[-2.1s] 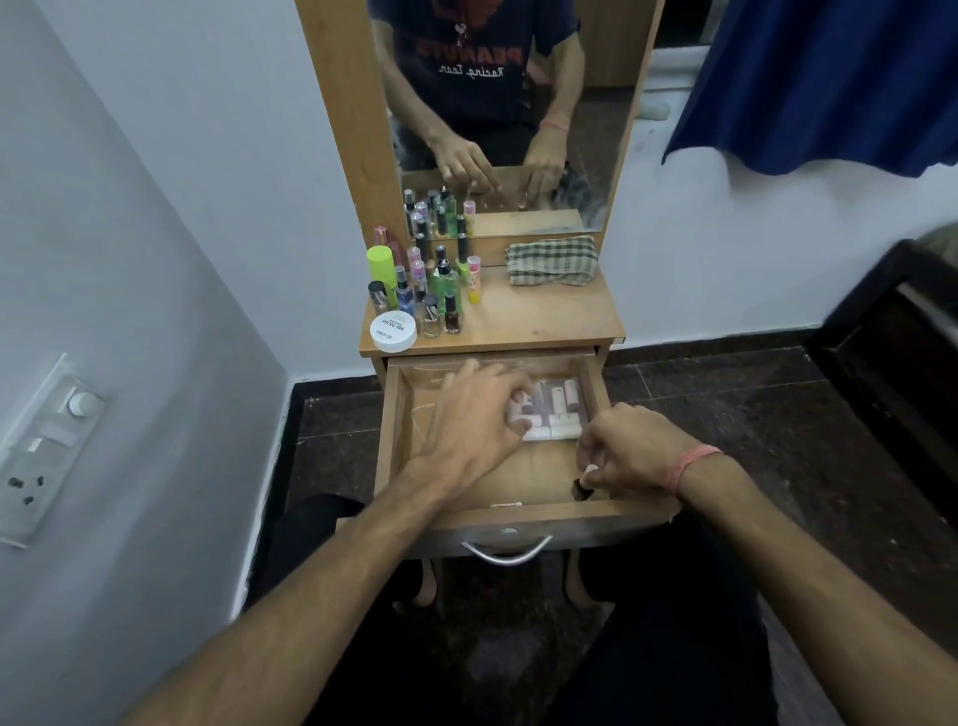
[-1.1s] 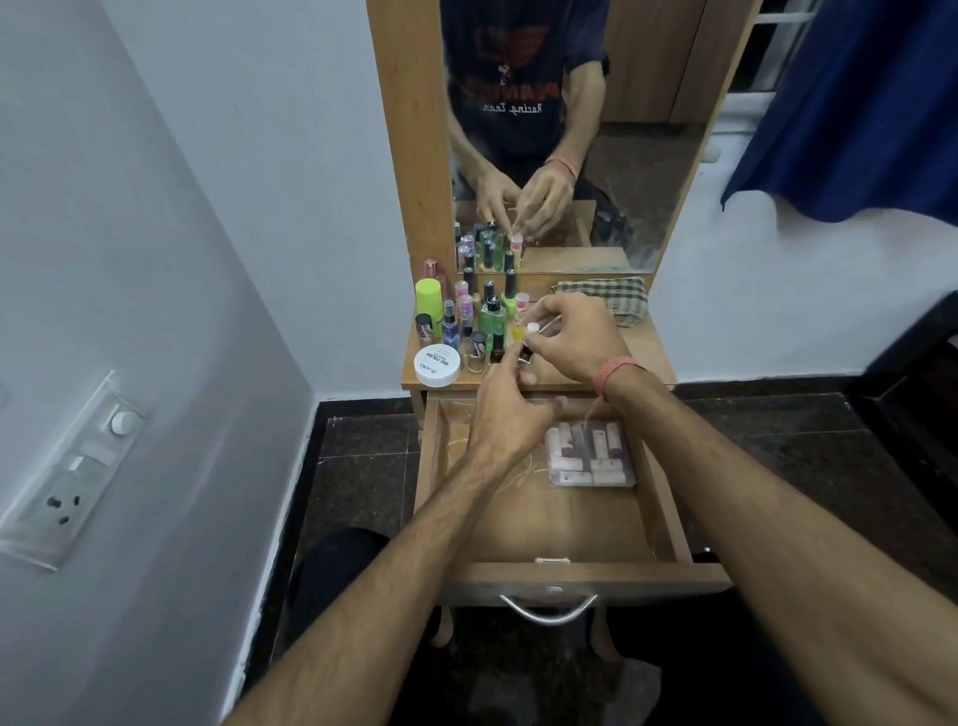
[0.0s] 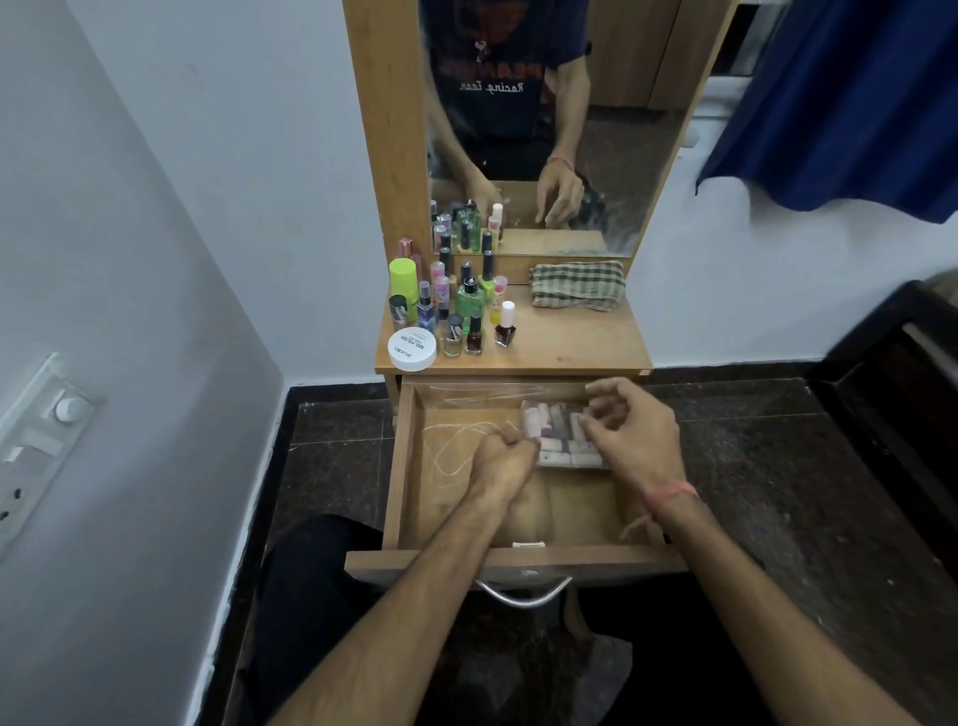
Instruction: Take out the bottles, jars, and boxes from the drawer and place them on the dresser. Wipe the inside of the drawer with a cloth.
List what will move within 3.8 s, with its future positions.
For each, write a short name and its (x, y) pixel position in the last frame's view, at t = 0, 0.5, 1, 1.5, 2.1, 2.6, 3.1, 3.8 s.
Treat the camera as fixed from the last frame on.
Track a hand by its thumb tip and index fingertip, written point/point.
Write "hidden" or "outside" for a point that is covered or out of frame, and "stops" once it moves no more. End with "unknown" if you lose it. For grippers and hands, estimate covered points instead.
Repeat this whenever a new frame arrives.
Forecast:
clear plastic box of small tubes: (566, 434) (557, 441) (595, 349) (588, 334) stops
green checked cloth: (576, 284) (576, 284) (576, 284) (576, 284) (578, 281) (617, 358) (486, 453) (484, 442)
left hand: (535, 438)/(532, 444) (521, 445)/(511, 432) (564, 348)/(549, 352) (567, 348)/(541, 333) (540, 502)/(533, 496) (520, 502)/(508, 487) (452, 503)/(421, 445) (425, 517)/(406, 463)
right hand: (580, 418)/(586, 394) (573, 485)/(589, 431) (611, 383)/(627, 351) (607, 368)/(617, 344) (585, 277)/(609, 286) (617, 344)/(639, 316) (485, 472)/(492, 451) (490, 459)/(488, 433)

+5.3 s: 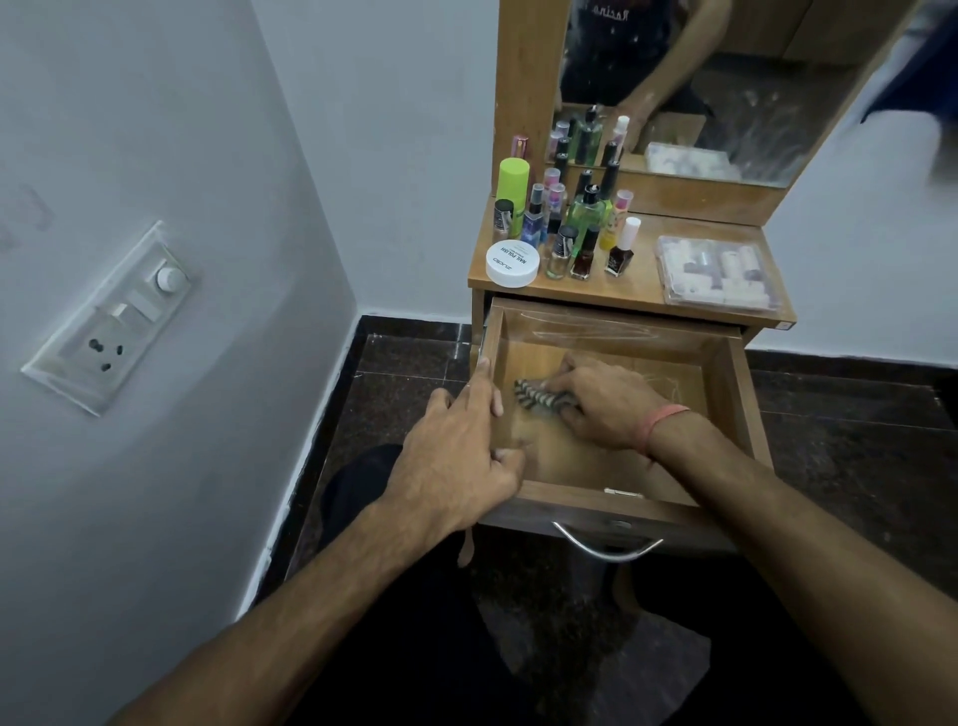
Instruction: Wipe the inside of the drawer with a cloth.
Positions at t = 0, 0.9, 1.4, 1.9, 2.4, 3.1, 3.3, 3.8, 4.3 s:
green checked cloth: (542, 397) (585, 466) (574, 430) (592, 394) (614, 379) (654, 369) (684, 397) (699, 405) (686, 436)
left hand: (504, 447)/(490, 374) (508, 446)/(489, 367) (507, 442)/(488, 361) (509, 445)/(498, 377) (507, 444)/(500, 385) (510, 447)/(504, 411) (602, 427)/(594, 383) (687, 405)/(690, 376) (665, 435)/(701, 407)
right hand: (555, 403)/(532, 399) (597, 472)/(566, 469) (574, 436)/(566, 425) (607, 408)/(596, 384) (629, 400)/(625, 370) (660, 390)/(659, 386) (721, 390)/(736, 370) (755, 442)/(768, 413) (761, 463)/(770, 403)

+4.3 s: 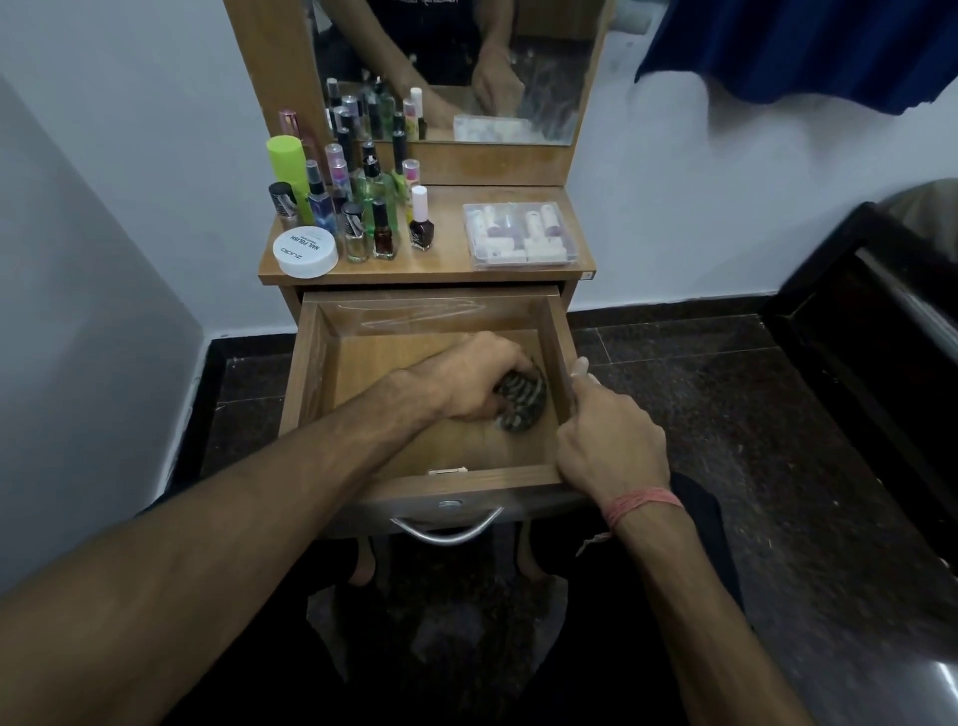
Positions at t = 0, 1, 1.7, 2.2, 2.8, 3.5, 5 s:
green checked cloth: (519, 398) (527, 441) (549, 434) (560, 433) (563, 430) (565, 392) (549, 387)
left hand: (503, 402)/(533, 368) (519, 457)/(544, 437) (559, 447)/(550, 426) (572, 444)/(556, 419) (552, 419)/(542, 419) (549, 377)/(560, 373) (532, 386)/(542, 355)
right hand: (577, 409)/(581, 350) (579, 406)/(575, 357) (599, 403)/(585, 357) (599, 400)/(584, 356) (596, 415)/(574, 354) (593, 409)/(570, 363) (590, 400)/(572, 359)

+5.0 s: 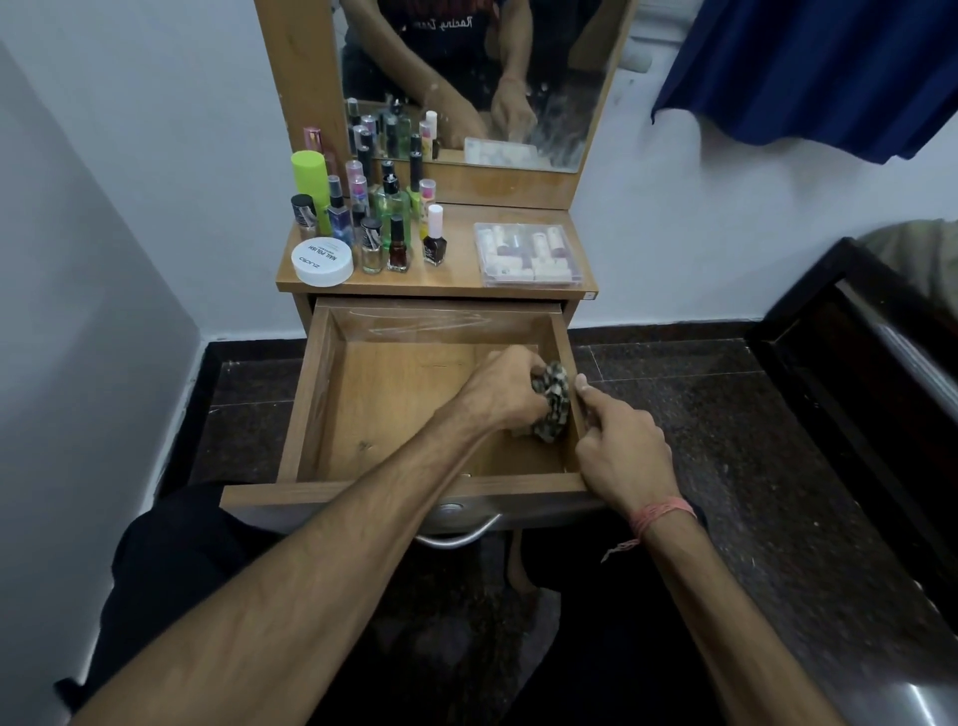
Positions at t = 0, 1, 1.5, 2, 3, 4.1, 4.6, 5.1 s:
green checked cloth: (551, 401) (549, 457) (533, 459) (516, 461) hidden (487, 338) (504, 333) (520, 327)
left hand: (535, 399)/(544, 370) (541, 459)/(525, 470) unknown

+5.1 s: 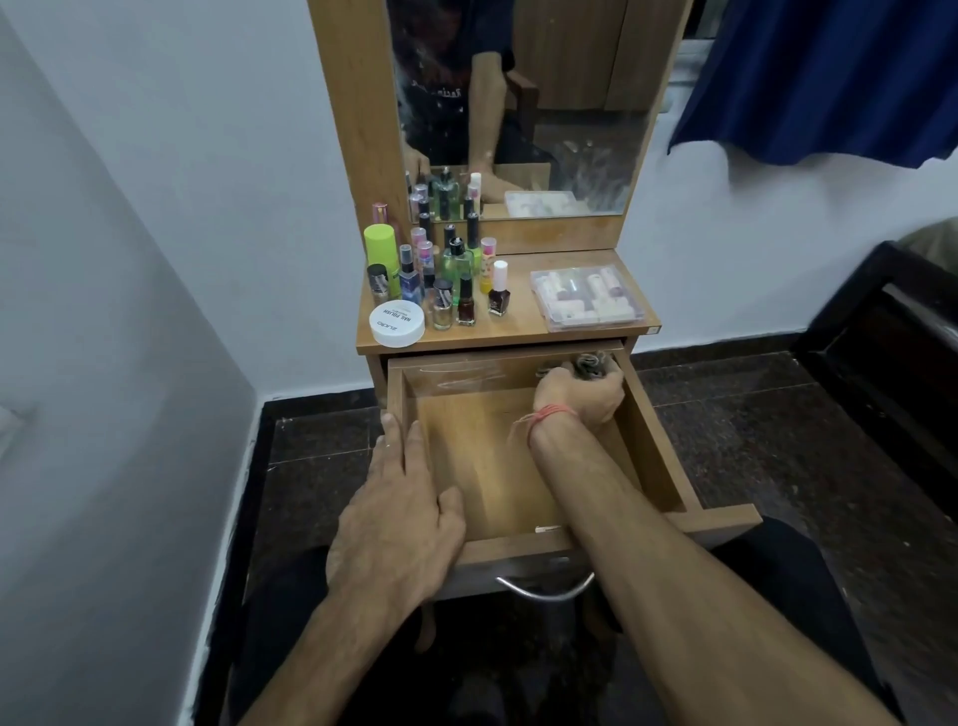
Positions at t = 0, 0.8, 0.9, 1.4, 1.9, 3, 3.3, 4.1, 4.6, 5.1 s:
green checked cloth: (584, 367) (448, 397) (436, 392) (441, 389) (427, 402) (429, 440) (433, 462) (433, 498) (449, 488) (479, 416)
left hand: (447, 474)/(408, 407) (446, 477)/(403, 409) (449, 476)/(404, 409) (445, 481)/(402, 412) (416, 477)/(399, 401) (374, 460)/(397, 432) (368, 451)/(393, 432) (369, 441)/(406, 458) (374, 446)/(410, 457) (392, 460)/(404, 445)
right hand: (558, 368)/(594, 360) (460, 405)/(437, 391) (454, 394)/(431, 379) (450, 410)/(436, 398) (448, 414)/(417, 409) (416, 453)/(409, 421) (425, 474)/(410, 446) (456, 498)/(428, 506) (453, 512)/(426, 498) (502, 428)/(464, 400)

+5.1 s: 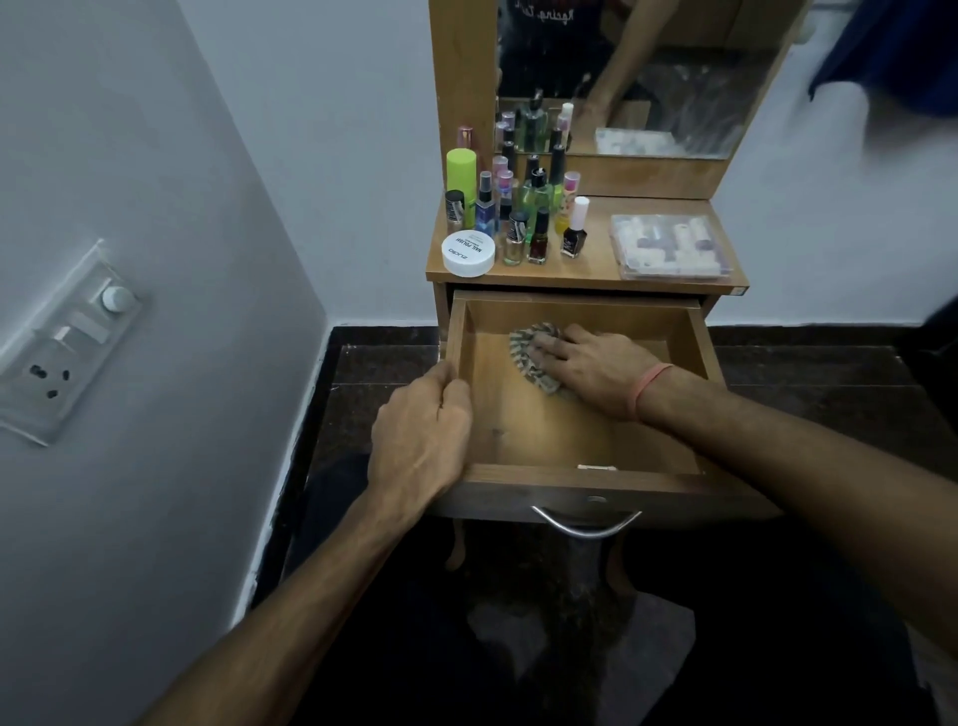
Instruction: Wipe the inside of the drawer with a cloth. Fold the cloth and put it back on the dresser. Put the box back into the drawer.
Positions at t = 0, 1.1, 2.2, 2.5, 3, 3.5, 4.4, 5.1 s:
clear plastic box of small tubes: (669, 247) (669, 247) (669, 247) (669, 247) (669, 247) (669, 247) (676, 245) (639, 346)
green checked cloth: (536, 356) (565, 428) (577, 398) (573, 389) (693, 209) (678, 174) (670, 195) (670, 195)
left hand: (449, 379)/(461, 371) (498, 396)/(472, 337) (535, 382)/(507, 354) (546, 388)/(545, 353) (649, 190)/(637, 190) (626, 150)/(626, 124) (643, 259)/(629, 254) (608, 351)/(588, 341)
right hand: (557, 371)/(523, 340) (574, 413)/(544, 412) (627, 385)/(646, 375) (600, 389)/(602, 358) (751, 211)/(762, 196) (735, 161)/(749, 147) (685, 260)/(704, 243) (655, 386)/(680, 348)

